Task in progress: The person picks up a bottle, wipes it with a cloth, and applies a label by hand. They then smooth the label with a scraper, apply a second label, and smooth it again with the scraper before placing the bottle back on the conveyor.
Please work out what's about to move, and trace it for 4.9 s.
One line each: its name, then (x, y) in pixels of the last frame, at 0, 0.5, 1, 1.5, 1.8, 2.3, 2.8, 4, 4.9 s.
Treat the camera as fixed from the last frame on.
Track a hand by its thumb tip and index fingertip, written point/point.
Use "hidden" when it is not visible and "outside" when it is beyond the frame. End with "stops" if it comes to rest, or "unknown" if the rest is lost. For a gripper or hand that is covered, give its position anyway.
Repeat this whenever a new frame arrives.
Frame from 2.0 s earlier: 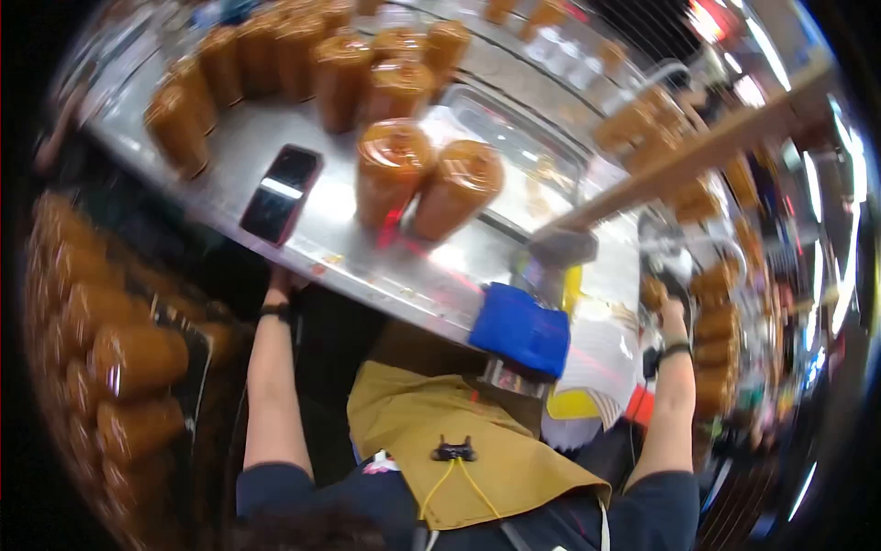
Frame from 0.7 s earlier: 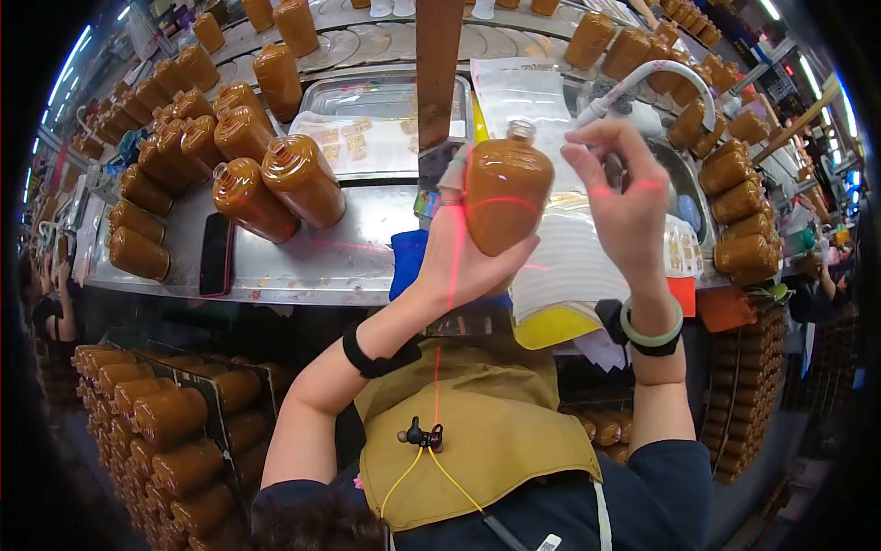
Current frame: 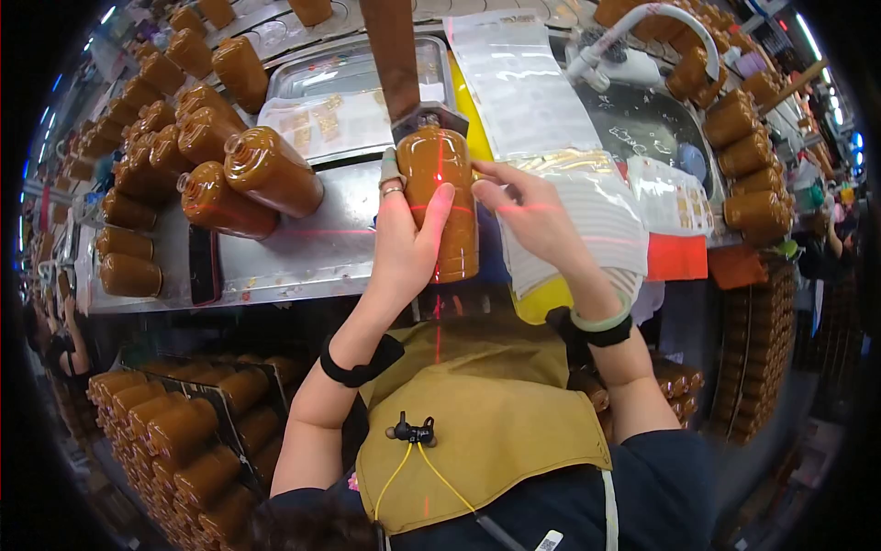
small white cover sheet: (585, 227) (571, 224) (574, 217) (655, 207) (744, 298) hidden hidden hidden hidden
thin gold decal strip: hidden hidden hidden hidden hidden hidden (551, 183) (452, 276) (447, 277)
left hand: (445, 191)/(422, 166) (456, 278)/(401, 208) (447, 274)/(399, 207) (444, 275)/(398, 210) unknown
right hand: (477, 190)/(479, 171) (526, 283)/(543, 275) (553, 268)/(556, 267) (630, 228)/(643, 219) (757, 312)/(769, 306) (568, 195)/(575, 191) (549, 182)/(555, 176) (476, 276)/(484, 272) (471, 275)/(486, 272)

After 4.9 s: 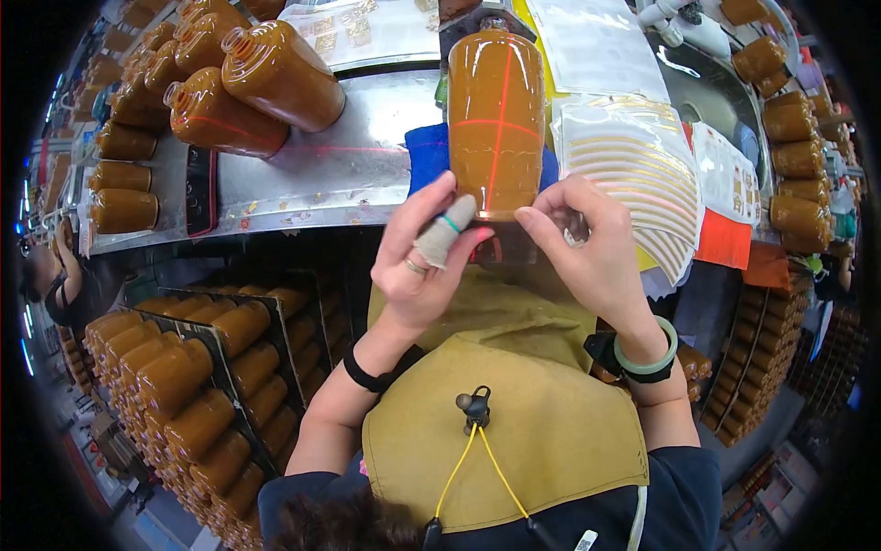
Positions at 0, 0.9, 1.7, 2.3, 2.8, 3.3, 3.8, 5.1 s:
left hand: (471, 222)/(454, 190) (467, 204)/(464, 201) (469, 208)/(459, 183) (474, 208)/(476, 205) (471, 210)/(458, 195) (472, 205)/(455, 174) (481, 207)/(469, 182) (478, 206)/(483, 191)
right hand: (526, 218)/(544, 217) (548, 223)/(554, 222) (558, 222)/(559, 220) (554, 214)/(559, 217) (548, 219)/(555, 220) (550, 220)/(551, 219) (549, 213)/(552, 216) (539, 211)/(548, 209)

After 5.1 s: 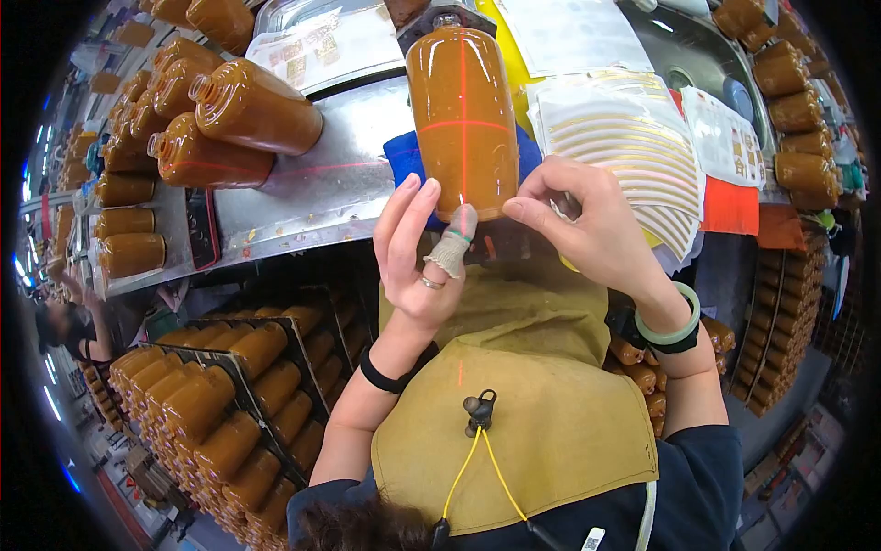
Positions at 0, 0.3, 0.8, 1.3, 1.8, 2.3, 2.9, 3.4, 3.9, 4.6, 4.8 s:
long white cover sheet: (571, 34) (571, 34) (571, 34) (571, 34) (571, 34) outside outside outside hidden hidden hidden
left hand: (454, 210)/(453, 196) (452, 212)/(444, 196) (452, 213)/(436, 192) (484, 211)/(498, 192) (501, 224)/(513, 198) (513, 225)/(470, 145) (470, 228)/(418, 126) (389, 197)/(382, 105) (368, 158)/(377, 87) (360, 159)/(373, 100) (490, 228)/(401, 107)
right hand: (516, 207)/(528, 203) (522, 197)/(534, 194) (499, 208)/(518, 198) (520, 179)/(510, 190) (549, 90)/(549, 85) (548, 65)/(551, 66) outside (732, 15)/outside (756, 248)/(764, 251) (620, 13)/(633, 21) (612, 35)/(624, 29)

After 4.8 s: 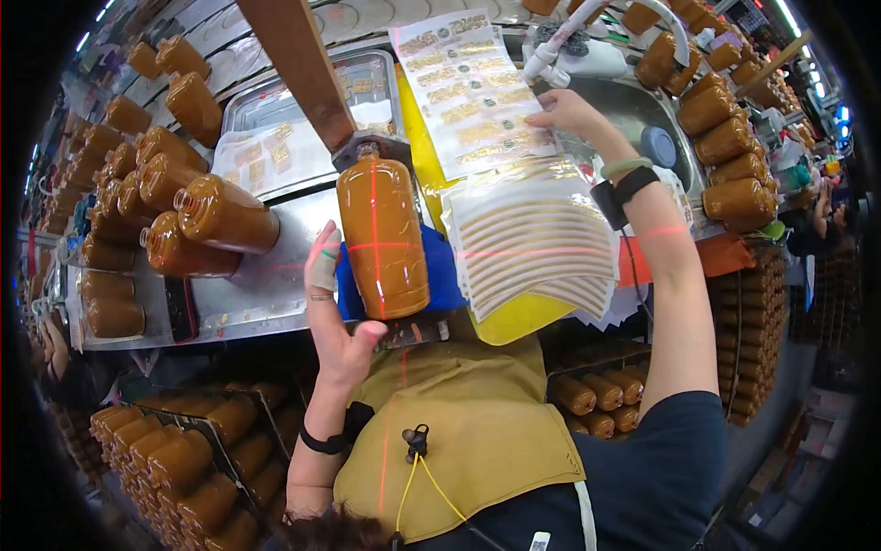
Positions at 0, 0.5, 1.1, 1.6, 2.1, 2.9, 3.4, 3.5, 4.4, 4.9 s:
clear gold label with green logo: (489, 132) (484, 159) (449, 237) (389, 288) (397, 277) stops
left hand: (392, 326)/(332, 232) (389, 304)/(350, 249) (393, 312)/(385, 326) (343, 291)/(343, 251) (351, 271)/(345, 248) (352, 281)/(345, 254) stops
right hand: (527, 120)/(541, 110) (513, 135)/(528, 146) (460, 224)/(476, 232) (415, 273)/(417, 276) (426, 271)/(431, 271) stops

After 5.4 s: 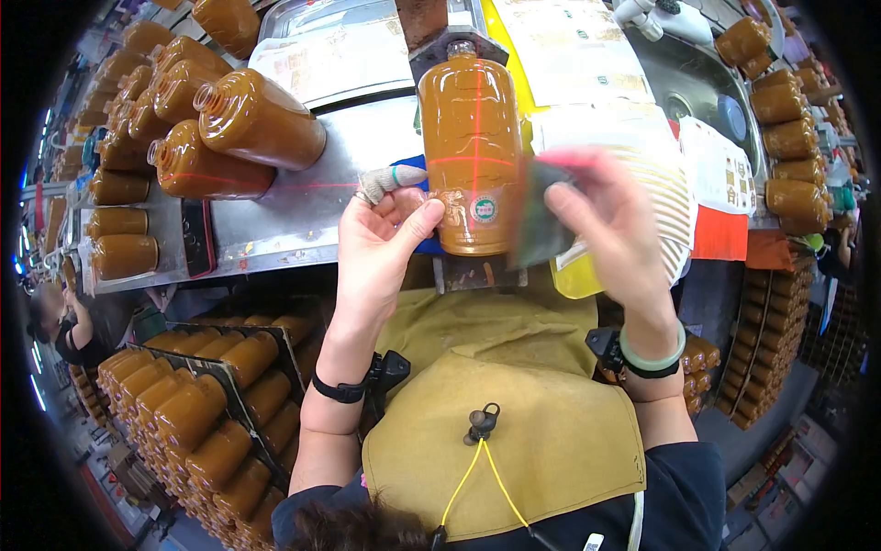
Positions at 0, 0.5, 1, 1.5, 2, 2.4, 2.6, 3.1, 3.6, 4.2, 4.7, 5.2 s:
clear gold label with green logo: (482, 209) (483, 210) (461, 213) (468, 208) (461, 206) (486, 208) (496, 204) (494, 207) (485, 208) (463, 204) stops
dark flat scraper: (542, 214) hidden hidden hidden (521, 213) (544, 173) (566, 208) (540, 221) (522, 177) (477, 199) (491, 213) (557, 200)
left hand: (436, 206)/(420, 174) (425, 232)/(369, 177) (485, 251)/(443, 185) (474, 240)/(436, 185) (487, 229)/(421, 152) (494, 240)/(446, 145) (500, 248)/(440, 138) (479, 185)/(435, 113) (461, 199)/(431, 129) (483, 241)/(411, 160) (470, 243)/(415, 157) (458, 250)/(441, 221)
right hand: (558, 187)/(547, 155) (476, 250)/(513, 139) (485, 258)/(529, 138) (512, 194)/(514, 150) (538, 191)/(536, 158) (553, 189)/(553, 166) (581, 189)/(581, 161) (545, 200)/(550, 175) (539, 174)/(541, 134) (503, 198)/(489, 188) (511, 247)/(500, 242) (570, 187)/(576, 167)

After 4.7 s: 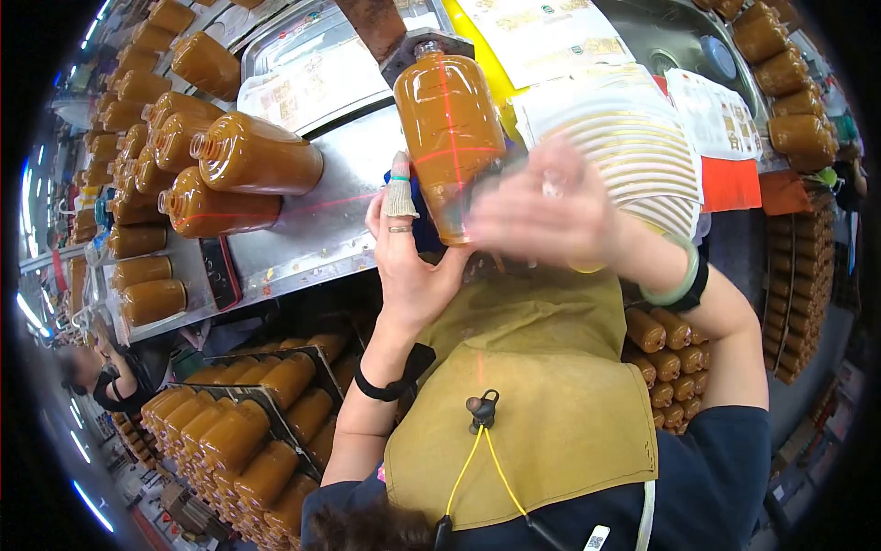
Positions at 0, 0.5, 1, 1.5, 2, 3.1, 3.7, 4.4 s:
clear gold label with green logo: (457, 199) (460, 200) (458, 200) (479, 196) (479, 196) (457, 198) (475, 198) (464, 199)
dark flat scraper: (475, 200) (544, 176) (550, 164) (477, 98) (521, 96) (479, 179) (483, 101) (463, 185)
left hand: (470, 234)/(399, 161) (459, 242)/(437, 217) (496, 233)/(412, 158) (485, 228)/(406, 161) (495, 221)/(500, 184) (461, 232)/(408, 171) (482, 229)/(392, 171) (464, 228)/(405, 173)
right hand: (502, 229)/(487, 226) (555, 161)/(557, 140) (563, 156)/(563, 123) (505, 107)/(483, 83) (540, 104)/(533, 78) (528, 184)/(502, 184) (502, 118)/(496, 89) (489, 184)/(469, 165)

